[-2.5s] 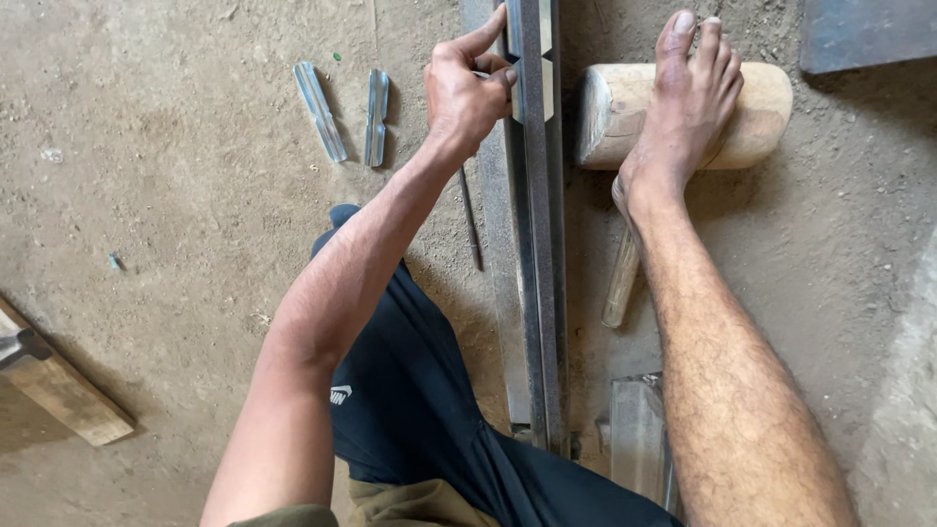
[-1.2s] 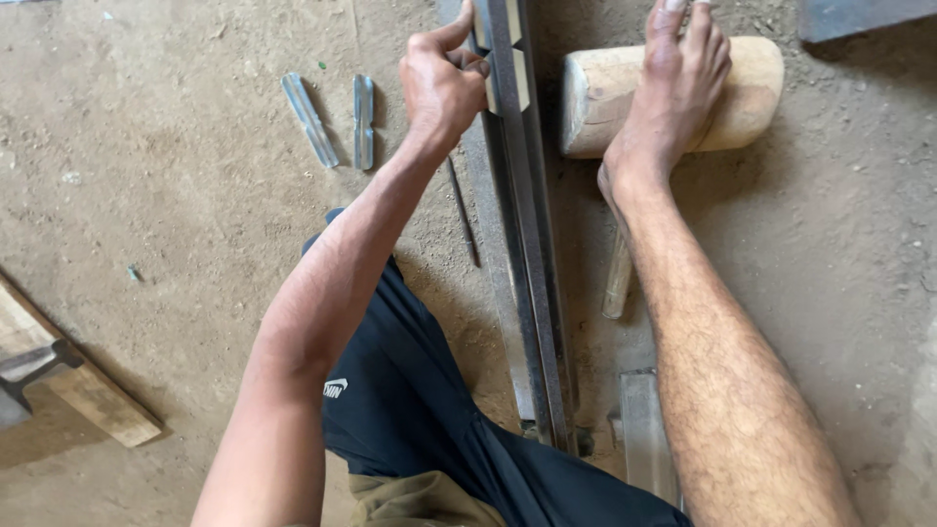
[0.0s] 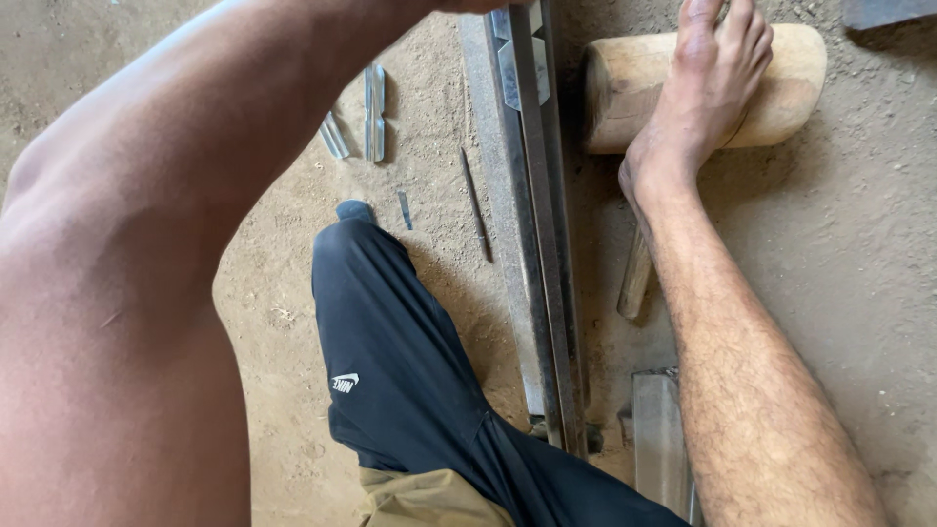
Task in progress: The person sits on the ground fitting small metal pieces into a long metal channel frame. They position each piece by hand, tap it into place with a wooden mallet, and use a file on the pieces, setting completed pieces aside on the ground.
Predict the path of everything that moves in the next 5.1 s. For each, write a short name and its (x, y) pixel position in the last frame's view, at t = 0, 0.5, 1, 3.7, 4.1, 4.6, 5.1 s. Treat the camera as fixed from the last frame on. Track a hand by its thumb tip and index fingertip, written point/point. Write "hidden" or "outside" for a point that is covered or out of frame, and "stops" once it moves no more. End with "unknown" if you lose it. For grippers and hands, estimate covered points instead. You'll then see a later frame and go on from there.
wooden mallet: (694, 100) (694, 100) (694, 100) (694, 100) (694, 100) (692, 93) outside
long dark metal bar of the channel frame: hidden hidden (541, 195) (542, 171) (538, 148) (535, 139) (541, 101)
right hand: (691, 16)/outside (696, 20)/outside outside (584, 215)/(572, 180) (514, 282)/(508, 246) (629, 139)/(630, 154) (842, 213)/(900, 179)

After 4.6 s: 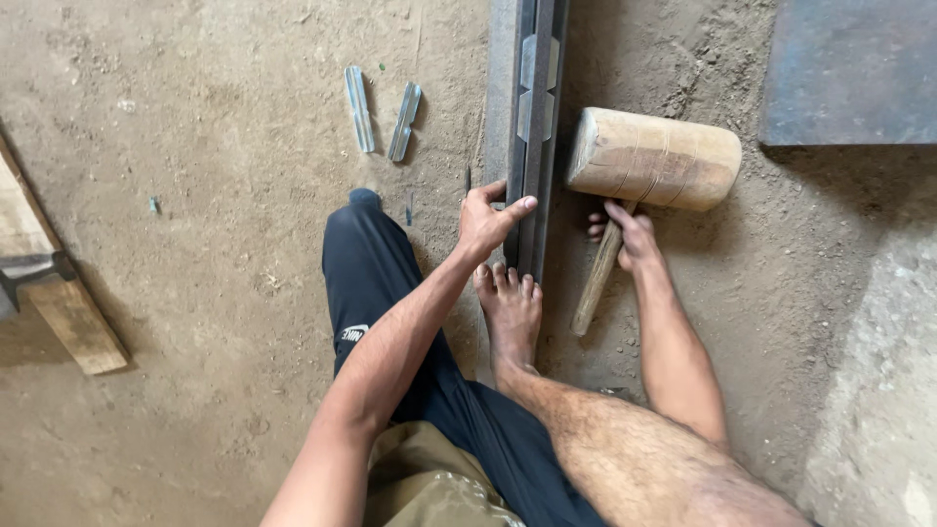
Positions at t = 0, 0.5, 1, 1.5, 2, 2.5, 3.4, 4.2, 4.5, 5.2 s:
wooden mallet: (650, 167) (855, 196) (612, 16) (817, 1) (551, 166) (777, 122) (422, 142) (452, 119) (450, 108) (581, 205)
long dark metal bar of the channel frame: (530, 176) (551, 172) stops
left hand: (535, 198)/(524, 185) (541, 195)/(515, 175) (544, 189)/(508, 168) (541, 190)/(511, 167) (551, 277)/(560, 248) (690, 276)/(676, 193) (522, 215)/(516, 223) (536, 208)/(533, 225) (536, 189)/(535, 213) (600, 275)/(592, 249)
right hand: (601, 192)/(599, 205) (726, 248)/(758, 231) (580, 186)/(590, 177) (662, 131)/(694, 99) (551, 306)/(565, 274) (622, 288)/(632, 270) (506, 292)/(514, 264) (508, 286)/(515, 242) (506, 274)/(509, 233) (542, 324)/(546, 296)

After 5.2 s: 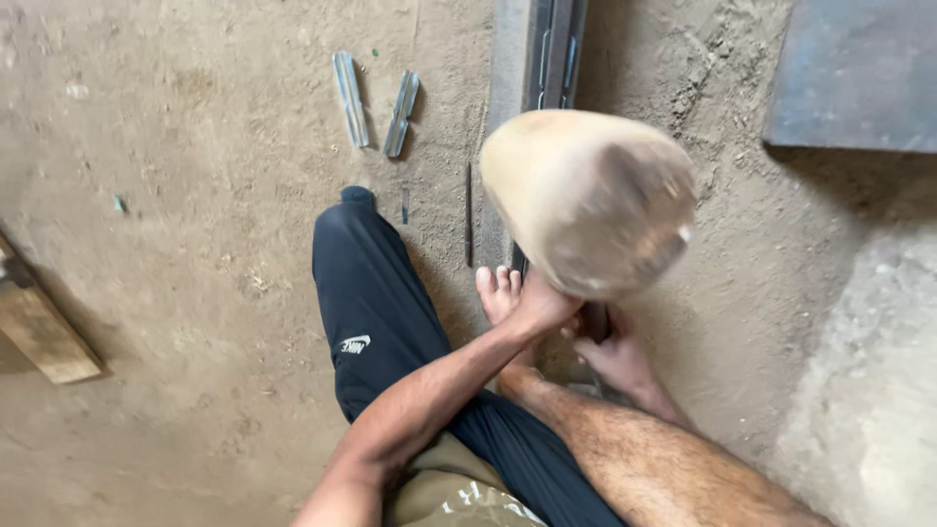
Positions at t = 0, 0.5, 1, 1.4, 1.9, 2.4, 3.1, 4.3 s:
wooden mallet: (589, 205) (685, 144) (898, 9) (714, 28) (674, 12) (757, 65) (696, 155) (691, 189)
thin metal file: (468, 214) (468, 214) (468, 214) (468, 214) (470, 198) (462, 191) (446, 184) (516, 184)
left hand: (606, 277)/(597, 249) outside (871, 296)/(864, 179) (674, 214)/(656, 160) (490, 211)/(466, 212) (477, 199)/(465, 192) (458, 204)/(447, 183) (522, 218)/(532, 214)
right hand: (545, 324)/(548, 295) (687, 246)/(701, 218) (770, 275)/(762, 228) (610, 268)/(620, 239) (590, 224)/(605, 208) (608, 260)/(626, 245) (525, 261)/(524, 248) (699, 83)/(746, 40)

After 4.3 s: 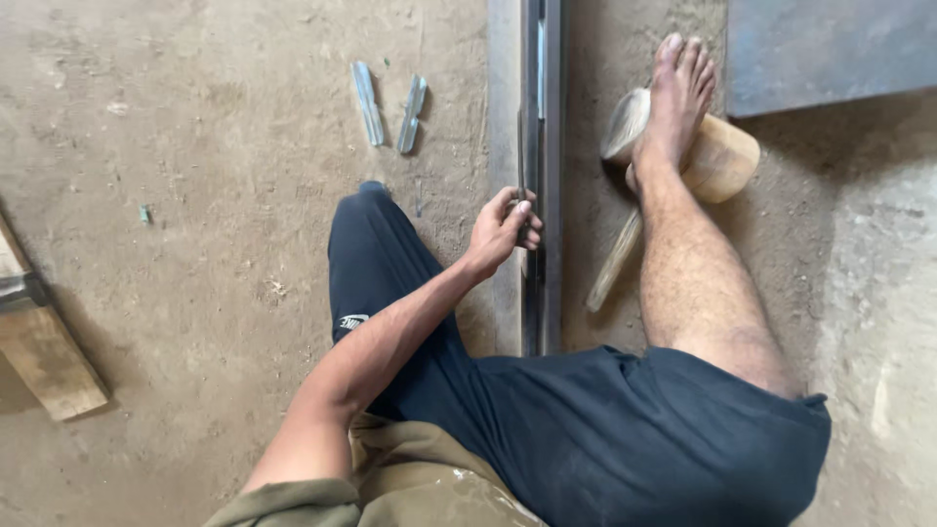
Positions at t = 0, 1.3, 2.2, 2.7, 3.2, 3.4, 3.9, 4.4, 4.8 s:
thin metal file: (520, 161) (548, 164) (523, 127) (457, 210) stops
notched sheet metal piece: (543, 70) (543, 70) (543, 70) (548, 93) (546, 94) (550, 97) (545, 108) (341, 101) (346, 135)
left hand: (527, 200)/(535, 197) (551, 194)/(555, 215) (508, 159)/(520, 170) (554, 81)/(536, 104) (547, 78)/(534, 115) (543, 77)/(530, 110) (538, 127)/(520, 151) (352, 108)/(347, 130) (335, 102)/(325, 131)
right hand: (666, 58)/(697, 23) (681, 82)/(714, 63) unknown

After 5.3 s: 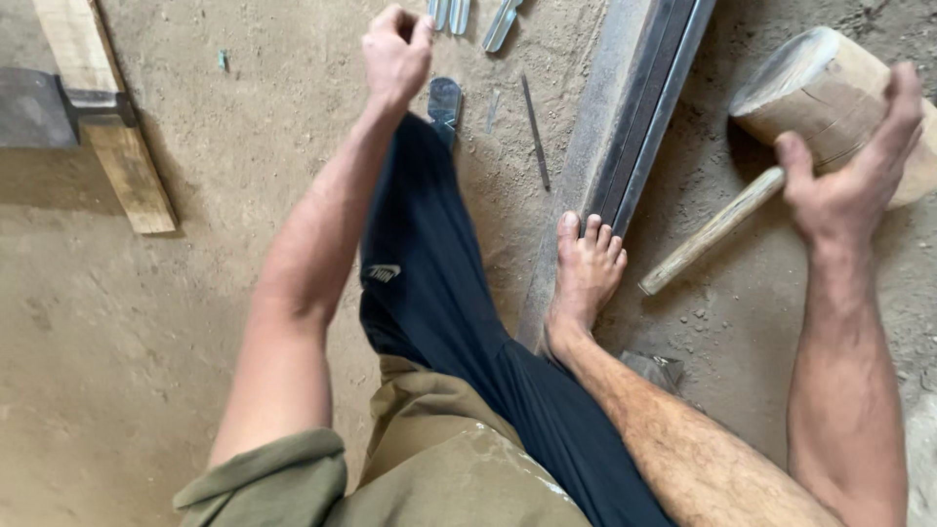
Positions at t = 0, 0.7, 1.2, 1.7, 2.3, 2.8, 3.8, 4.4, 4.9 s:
wooden mallet: (837, 120) (807, 120) (805, 121) (803, 120) (856, 141) stops
notched sheet metal piece: (444, 111) (440, 111) (440, 110) (440, 112) (610, 215) (643, 217) (623, 31) outside outside
left hand: (434, 7)/(427, 19) (451, 102)/(418, 97) (457, 100)/(421, 94) (459, 93)/(433, 90) (612, 254)/(633, 190) (625, 256)/(644, 181) (616, 32)/outside outside outside
right hand: (581, 236)/(579, 217) (572, 232)/(593, 222) (576, 233)/(589, 211) (570, 235)/(583, 206) (562, 308)/(613, 200) (576, 293)/(657, 196) (747, 155)/(763, 159) outside (889, 23)/outside

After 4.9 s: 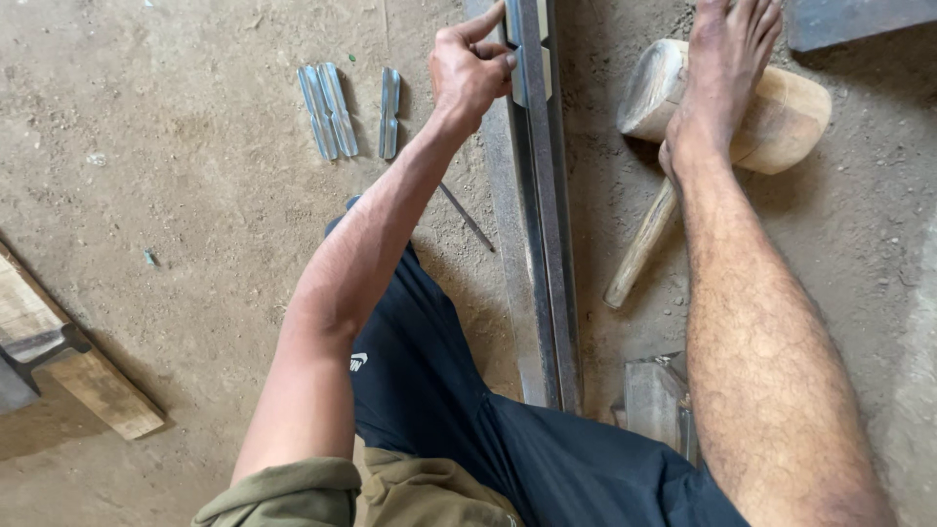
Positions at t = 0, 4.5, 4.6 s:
left hand: (507, 56)/outside (526, 88)/(535, 43) (531, 88)/(538, 49)
right hand: (696, 26)/outside (716, 41)/outside (717, 43)/outside

